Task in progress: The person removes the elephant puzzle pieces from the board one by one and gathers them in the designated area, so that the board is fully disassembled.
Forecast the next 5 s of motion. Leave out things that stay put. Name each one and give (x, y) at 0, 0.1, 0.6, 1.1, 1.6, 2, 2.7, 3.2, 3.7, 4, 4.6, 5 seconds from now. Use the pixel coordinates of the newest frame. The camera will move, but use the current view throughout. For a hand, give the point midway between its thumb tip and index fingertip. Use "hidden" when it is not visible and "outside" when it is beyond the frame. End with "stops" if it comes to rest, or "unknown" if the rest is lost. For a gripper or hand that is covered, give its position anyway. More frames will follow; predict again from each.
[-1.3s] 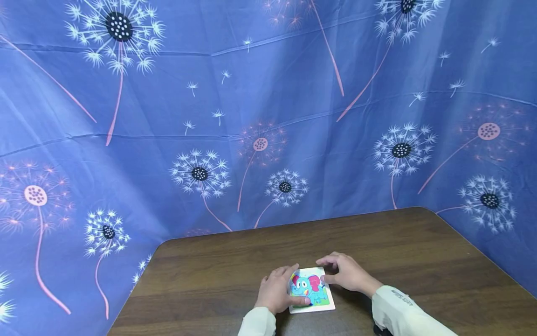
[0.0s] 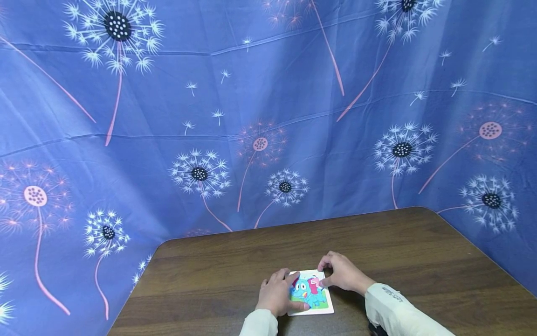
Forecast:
white and pink corner puzzle piece: (317, 277) (317, 277) (321, 273) (329, 272) (333, 273) stops
right hand: (325, 283) (325, 283) (328, 278) (337, 276) (341, 276) (343, 276) (335, 282) (327, 291) (324, 295) (324, 296) (326, 295) (327, 292)

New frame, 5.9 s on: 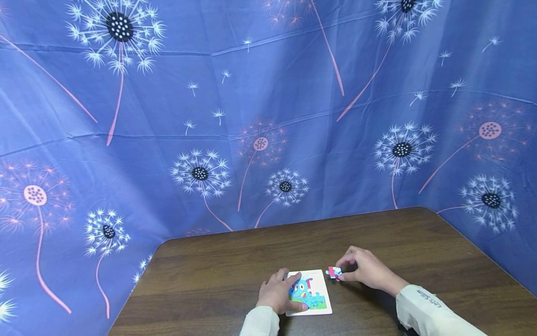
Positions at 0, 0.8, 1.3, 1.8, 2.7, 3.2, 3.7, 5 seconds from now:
pink, blue and white edge puzzle piece: (334, 273) (350, 268) (353, 270) stops
right hand: (343, 277) (361, 272) (364, 274) (365, 274) (353, 277) (345, 285) (335, 297) (329, 306)

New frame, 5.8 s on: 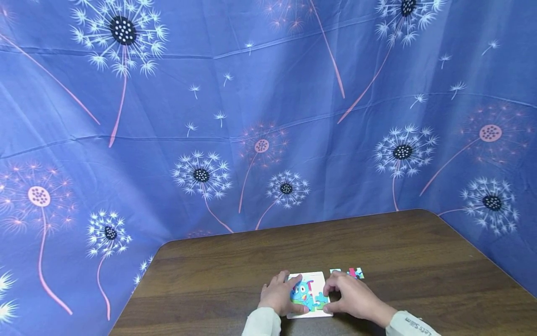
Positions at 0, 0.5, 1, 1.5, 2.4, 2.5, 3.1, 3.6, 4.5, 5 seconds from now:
blue and green corner puzzle piece: (321, 301) (332, 289) (348, 277) (363, 271) (376, 270) stops
right hand: (330, 309) (339, 295) (357, 284) (373, 277) (386, 276) (386, 276) (386, 276) (370, 276) (332, 279) (321, 286)

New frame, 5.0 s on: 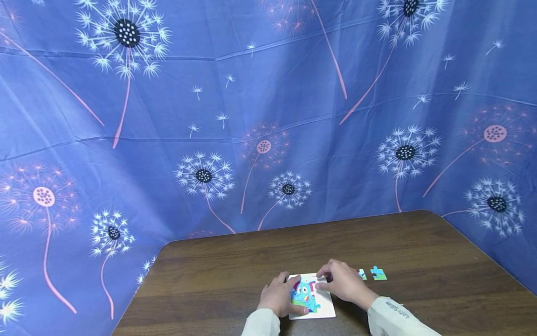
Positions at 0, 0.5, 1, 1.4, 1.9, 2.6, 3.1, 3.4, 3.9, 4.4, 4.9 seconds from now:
white and light blue edge puzzle piece: (308, 282) (308, 281) (308, 281) (307, 281) (308, 280) (308, 280) (306, 271) (314, 280) stops
right hand: (322, 287) (318, 289) (319, 289) (319, 289) (318, 287) (318, 283) (318, 277) (327, 285) (326, 286) (320, 281) (323, 282)

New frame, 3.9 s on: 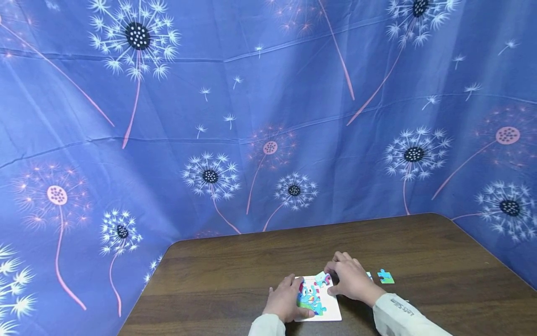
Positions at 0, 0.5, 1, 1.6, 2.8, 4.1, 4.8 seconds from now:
white and light blue edge puzzle piece: (323, 279) (321, 279) (322, 280) (323, 280) (338, 281) (352, 298) (352, 298)
right hand: (332, 289) (326, 284) (329, 285) (329, 284) (345, 288) (358, 301) (333, 295)

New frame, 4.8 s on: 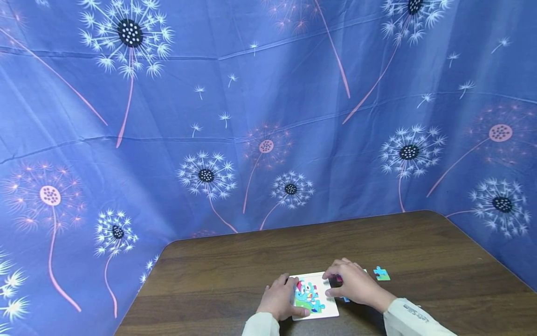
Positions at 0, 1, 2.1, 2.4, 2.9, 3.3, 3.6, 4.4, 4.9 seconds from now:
blue elephant-face center puzzle piece: (310, 291) (311, 290) (330, 283) (343, 285) (356, 285) (365, 287) (370, 292) (369, 292) hidden
right hand: (329, 292) (320, 297) (340, 289) (351, 290) (366, 292) (376, 296) (380, 298) (367, 296) (347, 296)

